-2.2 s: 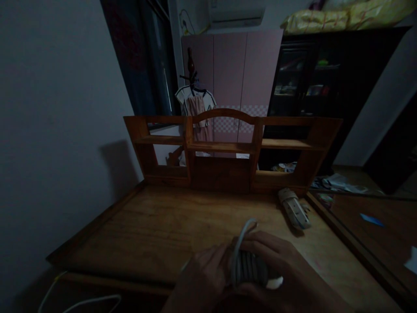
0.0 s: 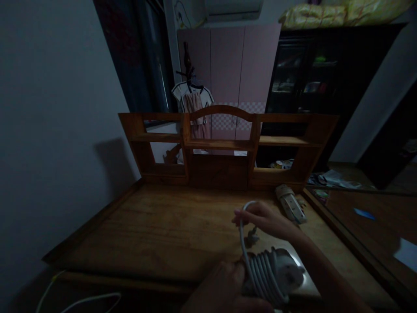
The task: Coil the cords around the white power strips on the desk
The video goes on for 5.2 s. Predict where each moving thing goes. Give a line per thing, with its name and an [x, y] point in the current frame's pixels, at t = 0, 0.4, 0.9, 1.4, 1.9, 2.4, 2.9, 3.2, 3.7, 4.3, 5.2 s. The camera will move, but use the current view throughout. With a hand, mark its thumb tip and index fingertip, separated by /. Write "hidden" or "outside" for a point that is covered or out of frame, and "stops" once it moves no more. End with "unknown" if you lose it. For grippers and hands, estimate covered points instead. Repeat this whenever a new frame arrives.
white power strip with coiled cord: [262, 278] [258, 272] [244, 265] [190, 253] [202, 256] [210, 254] [216, 249] [213, 249] [202, 247] [208, 249] [221, 245]
left hand: outside/[258, 275] [258, 280]/[256, 263] [234, 255]/[239, 249] unknown
right hand: [239, 213]/[240, 228] [234, 221]/[227, 212] unknown

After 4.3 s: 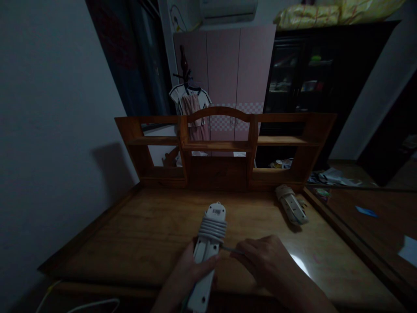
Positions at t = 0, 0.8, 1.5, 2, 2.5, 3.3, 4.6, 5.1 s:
white power strip with coiled cord: [207, 254] [220, 249] [222, 253] [275, 309] [214, 253] [214, 249] [265, 202] [266, 203]
left hand: [218, 253]/[211, 245] [230, 254]/[222, 236] [229, 266]/[223, 240] [248, 297]/[249, 289] [228, 261]/[218, 251] [223, 247]/[217, 242] [269, 209]/[259, 190] [270, 209]/[261, 196]
right hand: [236, 255]/[240, 259] [242, 239]/[246, 239] [249, 250]/[250, 253] [251, 307]/[255, 282] unknown

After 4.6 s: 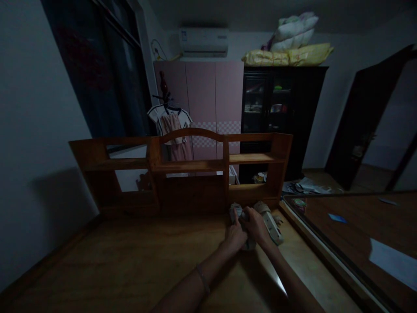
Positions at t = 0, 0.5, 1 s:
right hand: [245, 220]/[243, 215] [246, 216]/[250, 208] [252, 221]/[252, 207]

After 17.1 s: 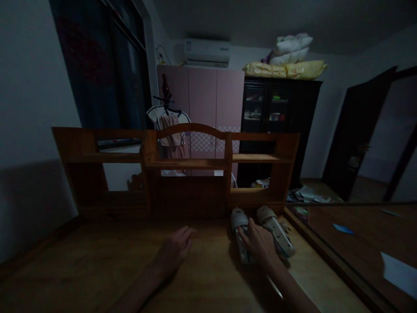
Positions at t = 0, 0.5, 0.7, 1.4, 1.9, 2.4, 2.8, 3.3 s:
white power strip with coiled cord: [243, 236] [244, 236] [242, 238] [219, 261] [221, 258] [222, 258] [222, 258] [217, 260]
left hand: [190, 240]/[197, 235] [191, 244]/[198, 242] [193, 246]/[199, 242] [203, 258]/[205, 233] [203, 268]/[212, 242] [203, 266]/[214, 246] [201, 264]/[213, 243] [201, 258]/[207, 233]
right hand: [242, 228]/[249, 223] [243, 231]/[251, 241] [244, 233]/[249, 240] [226, 245]/[231, 260] [225, 242]/[225, 249] [227, 241]/[227, 227] [227, 240]/[226, 247] [229, 245]/[223, 244]

